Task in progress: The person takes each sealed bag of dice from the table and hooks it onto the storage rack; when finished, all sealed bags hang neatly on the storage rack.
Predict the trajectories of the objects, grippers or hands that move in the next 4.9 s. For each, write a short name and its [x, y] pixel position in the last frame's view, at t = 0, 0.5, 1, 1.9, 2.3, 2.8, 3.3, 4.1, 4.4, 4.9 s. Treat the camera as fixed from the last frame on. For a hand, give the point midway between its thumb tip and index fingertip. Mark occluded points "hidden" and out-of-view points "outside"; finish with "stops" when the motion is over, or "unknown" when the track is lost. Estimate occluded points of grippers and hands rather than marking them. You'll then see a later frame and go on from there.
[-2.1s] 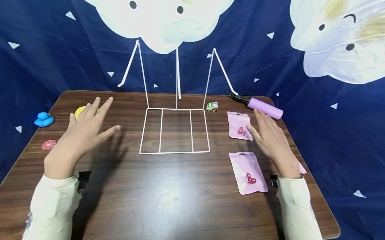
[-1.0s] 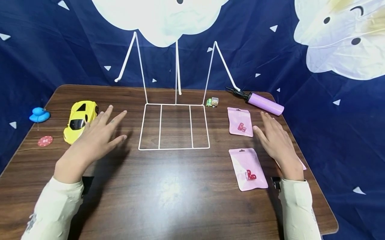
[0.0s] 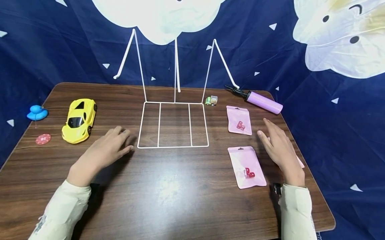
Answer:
pink sealed bag of red dice: [301, 163] [301, 163] [301, 163] [301, 163] [301, 163] [301, 163] [301, 163] [282, 153] stops
left hand: [126, 142] [133, 146] stops
right hand: [258, 125] [261, 127] [264, 129] [284, 140] [293, 145] [296, 151] [295, 153] [294, 155] [296, 157] [296, 158]

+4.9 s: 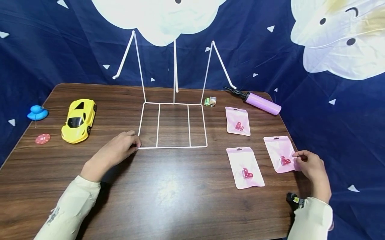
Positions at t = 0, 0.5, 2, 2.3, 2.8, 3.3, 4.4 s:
pink sealed bag of red dice: [282, 154] [281, 149] hidden hidden [280, 131] [282, 131] [244, 126]
right hand: [294, 159] [294, 154] [298, 136] [295, 135] [293, 135] [291, 137] [259, 137]

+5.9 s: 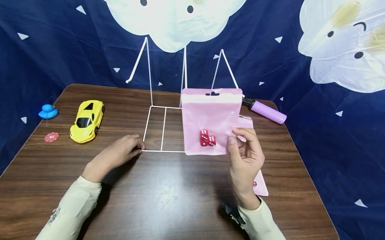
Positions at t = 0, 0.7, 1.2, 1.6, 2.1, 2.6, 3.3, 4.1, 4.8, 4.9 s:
pink sealed bag of red dice: [211, 122] [196, 121] [193, 120] [186, 119] [174, 114] [154, 112] [132, 111] [129, 112] [137, 88] [137, 88]
left hand: [136, 151] [129, 144] [111, 136] [101, 133] [97, 132] [98, 134] [97, 136] stops
right hand: [226, 133] [214, 131] [212, 130] [206, 129] [195, 123] [178, 122] [158, 119] [154, 119] [167, 117] [168, 117]

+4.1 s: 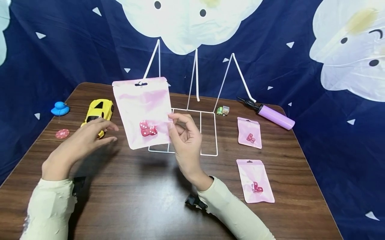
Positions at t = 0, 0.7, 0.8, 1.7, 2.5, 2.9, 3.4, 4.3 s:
pink sealed bag of red dice: [144, 113] [153, 89] stops
left hand: [111, 136] [109, 136] [109, 136] [123, 141] [133, 145] [139, 146] [143, 150] [144, 150]
right hand: [165, 120] [178, 119] [178, 119] [190, 125] [203, 130] [207, 134] [216, 138] [231, 144]

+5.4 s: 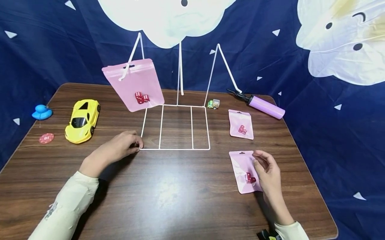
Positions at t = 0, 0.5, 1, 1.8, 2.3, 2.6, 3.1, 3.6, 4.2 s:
pink sealed bag of red dice: [246, 172] [246, 172] [246, 172] [247, 173] [247, 172] [249, 162] [260, 136] [262, 122] [273, 120]
right hand: [251, 157] [259, 166] [259, 170] [256, 172] [257, 169] [261, 161] [272, 142] [274, 131] [285, 129]

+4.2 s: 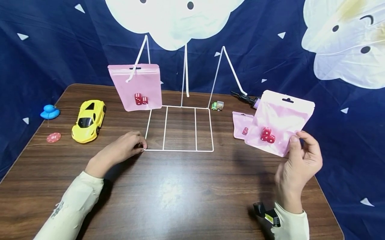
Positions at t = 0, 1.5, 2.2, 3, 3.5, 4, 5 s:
pink sealed bag of red dice: [279, 123] [245, 116] [217, 114] [191, 120] [188, 120] [186, 103] [186, 103]
right hand: [290, 132] [258, 124] [233, 120] [210, 125] [206, 124] [210, 122] [212, 121]

